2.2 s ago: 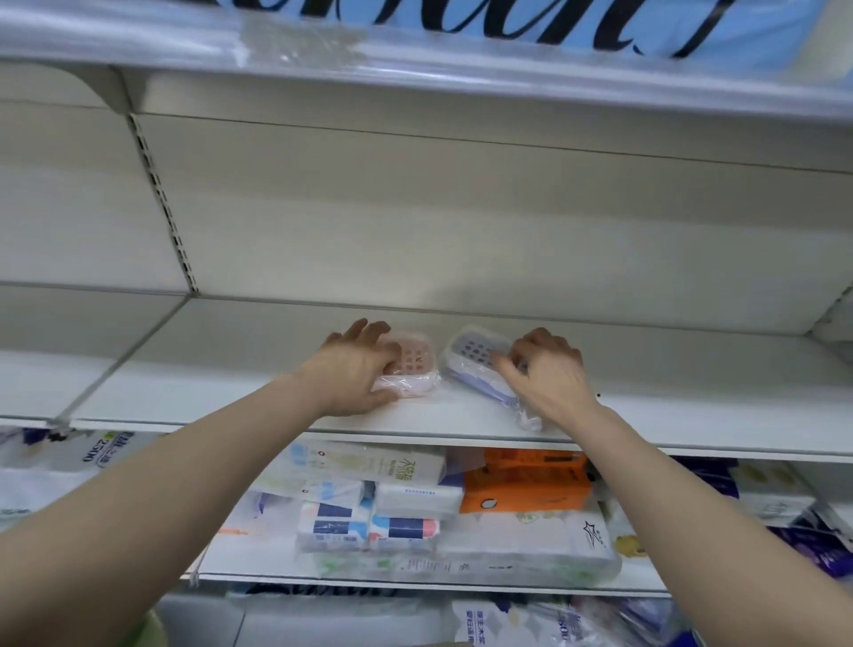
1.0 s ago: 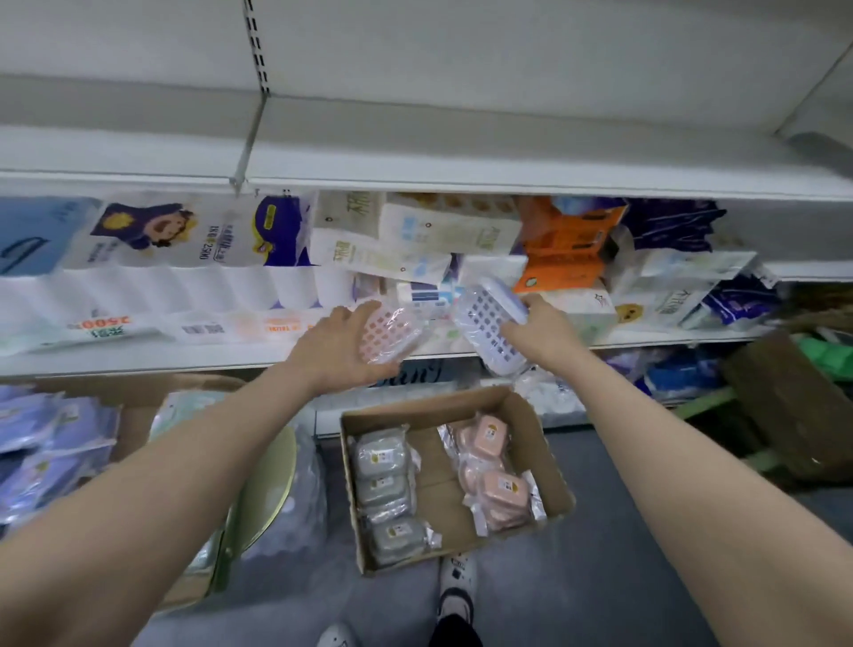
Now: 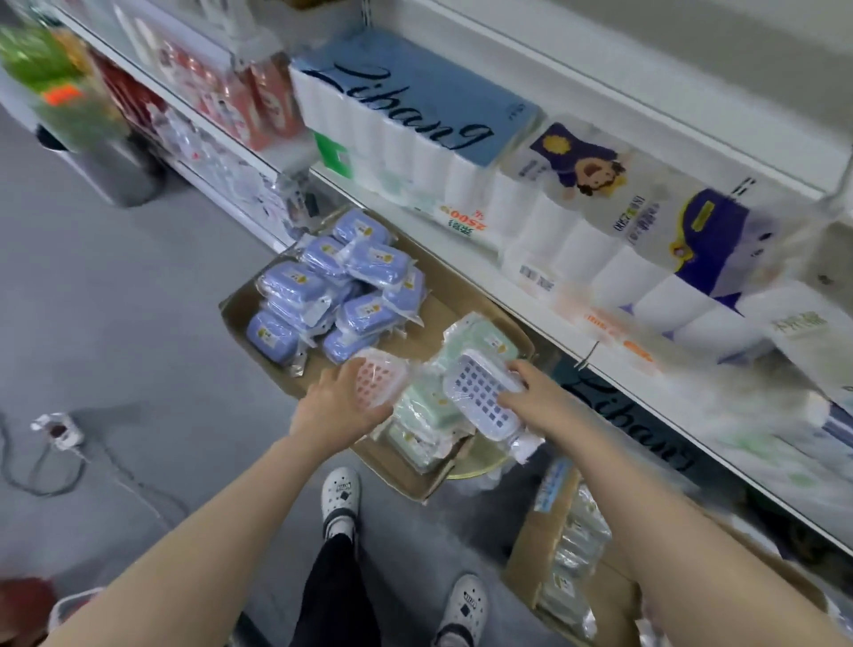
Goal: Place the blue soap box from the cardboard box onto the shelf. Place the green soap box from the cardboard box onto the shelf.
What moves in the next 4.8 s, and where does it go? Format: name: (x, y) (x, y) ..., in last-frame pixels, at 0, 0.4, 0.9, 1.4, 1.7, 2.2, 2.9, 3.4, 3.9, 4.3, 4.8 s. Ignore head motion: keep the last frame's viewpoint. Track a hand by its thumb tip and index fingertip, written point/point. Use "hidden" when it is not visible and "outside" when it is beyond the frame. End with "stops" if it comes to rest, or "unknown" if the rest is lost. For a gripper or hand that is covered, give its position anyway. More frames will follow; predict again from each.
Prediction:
pink soap box: (378, 380) (283, 301) (245, 293) (348, 267) (470, 327) (738, 581) (737, 598) (739, 592) (703, 599) stops
blue soap box: (484, 394) (344, 268) (298, 259) (307, 260) stops
left hand: (395, 406)/(361, 359) (287, 301)/(260, 278) (246, 295)/(226, 272) (344, 267)/(341, 245) (475, 323)/(469, 297) (651, 523)/(663, 486) (611, 538)/(633, 516) (623, 541)/(637, 515) (675, 503)/(682, 481) (516, 403)/(527, 371) (217, 271)/(227, 247)
right hand: (498, 396)/(500, 365) (353, 265)/(339, 233) (321, 276)/(298, 257) (373, 280)/(353, 241) (491, 365)/(489, 340) (744, 621)/(775, 589) (755, 623)/(760, 622) (753, 630)/(766, 625) (770, 572)/(780, 542) (645, 430)/(648, 392) (333, 283)/(351, 265)

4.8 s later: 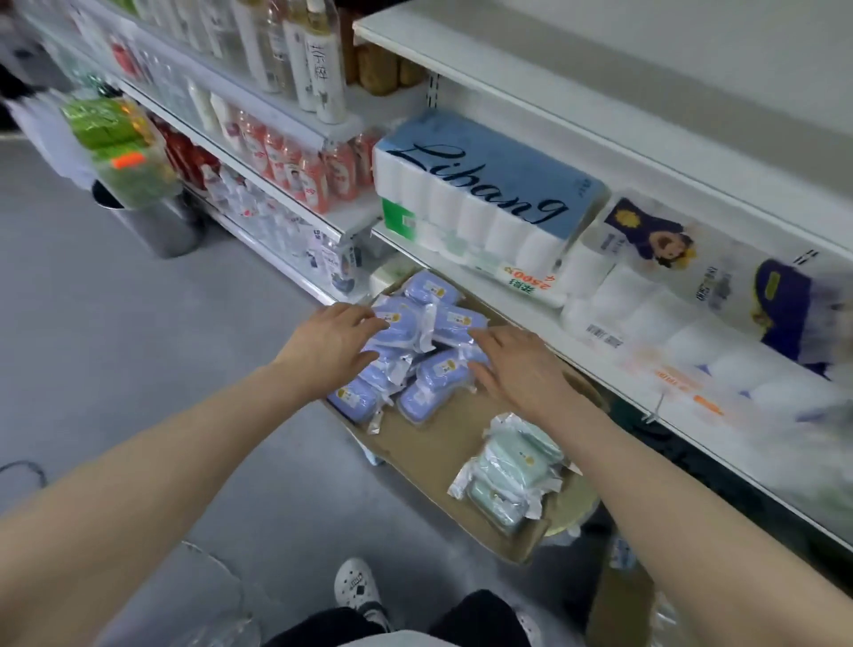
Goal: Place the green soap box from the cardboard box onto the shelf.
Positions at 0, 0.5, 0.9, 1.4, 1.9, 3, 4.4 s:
blue soap box: (397, 320) (397, 320) (397, 320) (392, 322) (400, 292) (395, 284) outside
blue soap box: (460, 323) (460, 323) (460, 323) (448, 330) (455, 331) (462, 330) outside
left hand: (368, 356)/(373, 332) (328, 295)/(332, 279) (340, 306)/(350, 289) (386, 334)/(406, 301) (397, 304)/(402, 265) (383, 303)/(405, 271) outside
right hand: (477, 366)/(481, 345) (415, 330)/(422, 310) (445, 340)/(451, 319) (453, 333)/(457, 290) (449, 317)/(485, 309) (446, 333)/(481, 325) outside

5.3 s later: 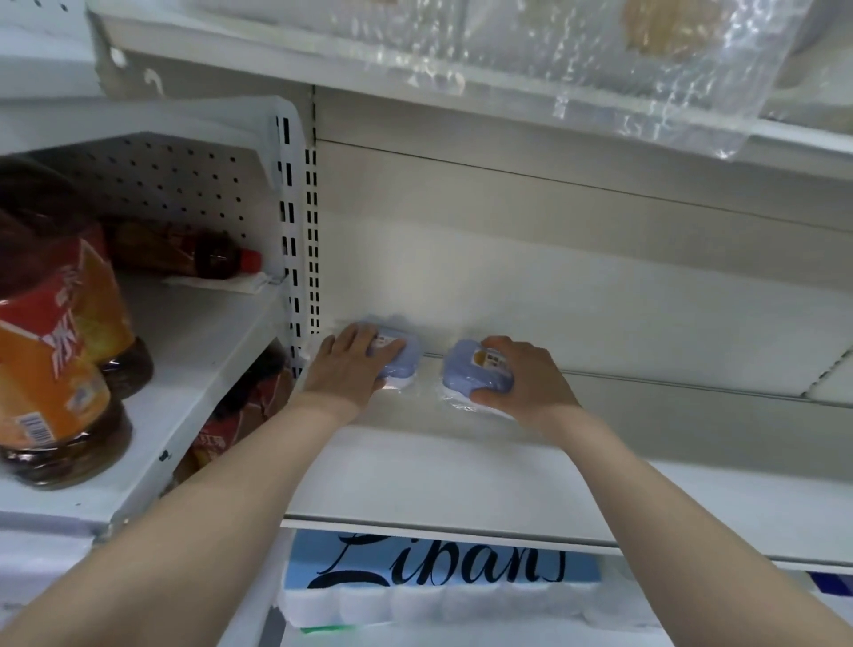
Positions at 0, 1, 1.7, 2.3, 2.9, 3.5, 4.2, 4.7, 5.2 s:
blue soap box: (477, 370) (454, 355) (460, 365) stops
blue soap box: outside outside outside outside outside outside outside outside (441, 562)
blue soap box: hidden hidden outside outside outside outside outside outside (607, 510)
left hand: (384, 374)/(399, 334) (398, 370)/(406, 326) (533, 642)/(514, 586) outside outside outside outside outside (446, 627)/(399, 509)
right hand: (471, 397)/(481, 351) (472, 373)/(460, 338) (632, 640)/(619, 581) outside outside outside outside outside (608, 566)/(624, 451)

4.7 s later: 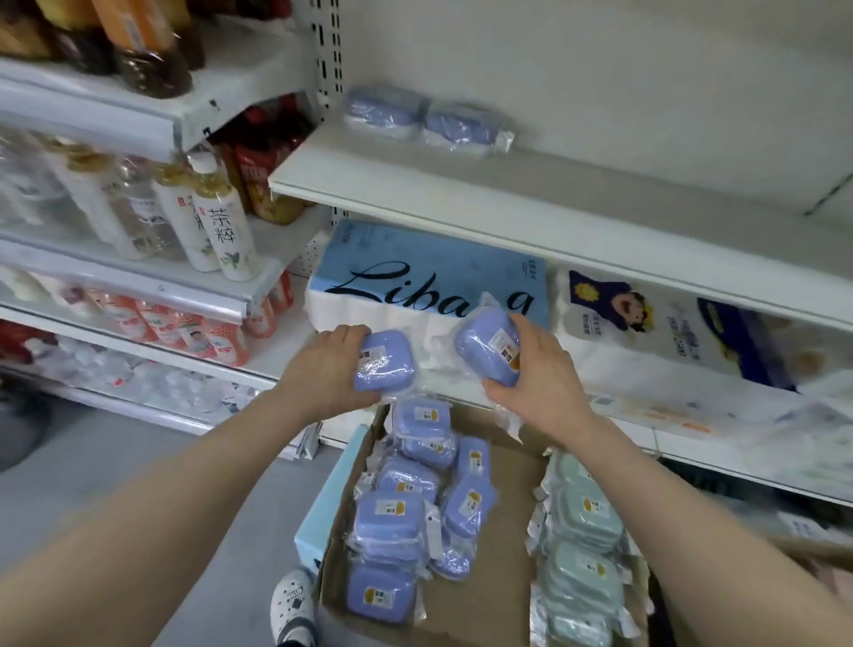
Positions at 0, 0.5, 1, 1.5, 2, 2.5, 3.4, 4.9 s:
blue soap box: (382, 362) (383, 181) (380, 120) (381, 99) (396, 75) (392, 74) (388, 68) (388, 68)
blue soap box: (489, 344) (507, 162) (471, 83) (454, 90) (463, 94) stops
left hand: (379, 394)/(366, 337) (381, 218)/(360, 145) (370, 144)/(362, 90) (370, 116)/(374, 71) (383, 84)/(392, 57) (362, 130)/(387, 82) (426, 154)/(425, 101) (399, 528)/(403, 477)
right hand: (488, 381)/(510, 318) (503, 206)/(537, 126) (472, 109)/(493, 37) (469, 99)/(454, 80) (483, 138)/(463, 90) (474, 139)/(458, 91) (526, 184)/(520, 122) (479, 506)/(479, 466)

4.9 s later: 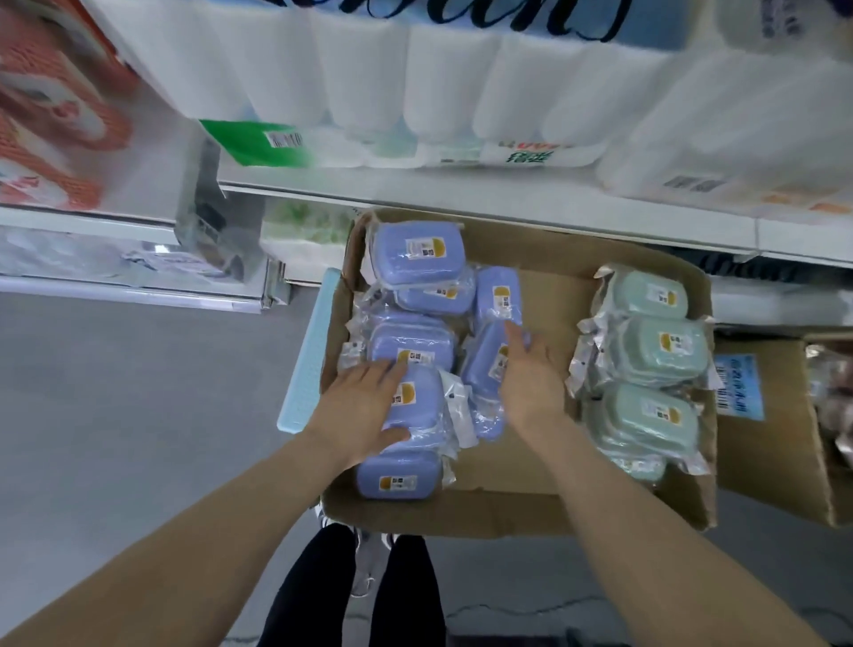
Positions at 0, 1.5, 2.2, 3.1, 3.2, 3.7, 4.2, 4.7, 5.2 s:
blue soap box: (407, 399) (423, 387) hidden hidden hidden hidden hidden hidden hidden
blue soap box: (490, 359) (515, 386) hidden hidden hidden hidden hidden hidden hidden
left hand: (411, 424)/(406, 354) (429, 435)/(382, 344) (325, 300)/outside unknown
right hand: (518, 371)/(514, 317) (496, 413)/(547, 361) (721, 176)/outside unknown

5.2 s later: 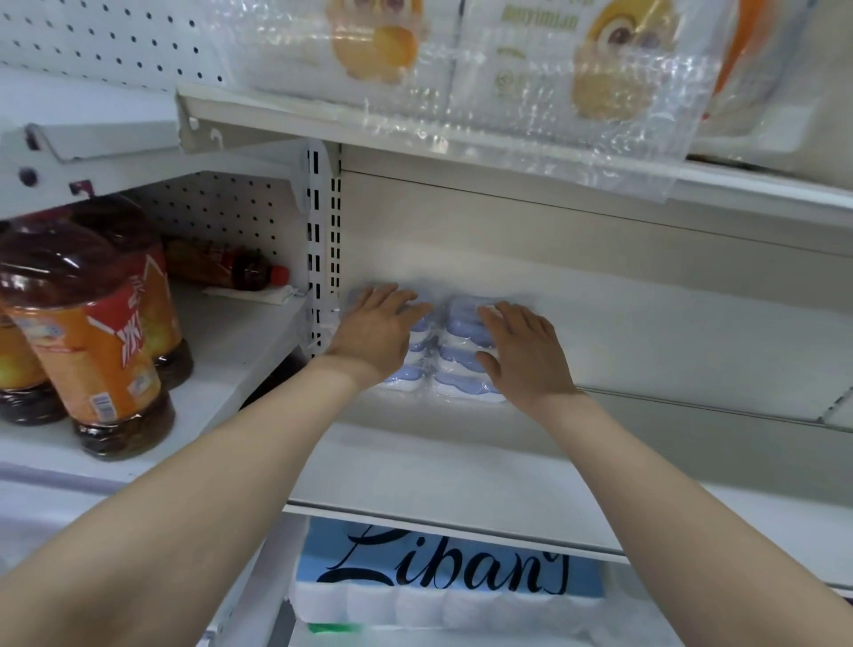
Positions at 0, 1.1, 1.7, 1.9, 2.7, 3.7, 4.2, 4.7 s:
blue soap box: (404, 317) (455, 450) hidden hidden hidden hidden hidden hidden
blue soap box: (473, 319) (570, 455) hidden hidden hidden hidden hidden hidden
left hand: (393, 334)/(421, 305) outside outside outside outside outside outside outside
right hand: (485, 356)/(487, 315) outside outside outside outside outside outside outside

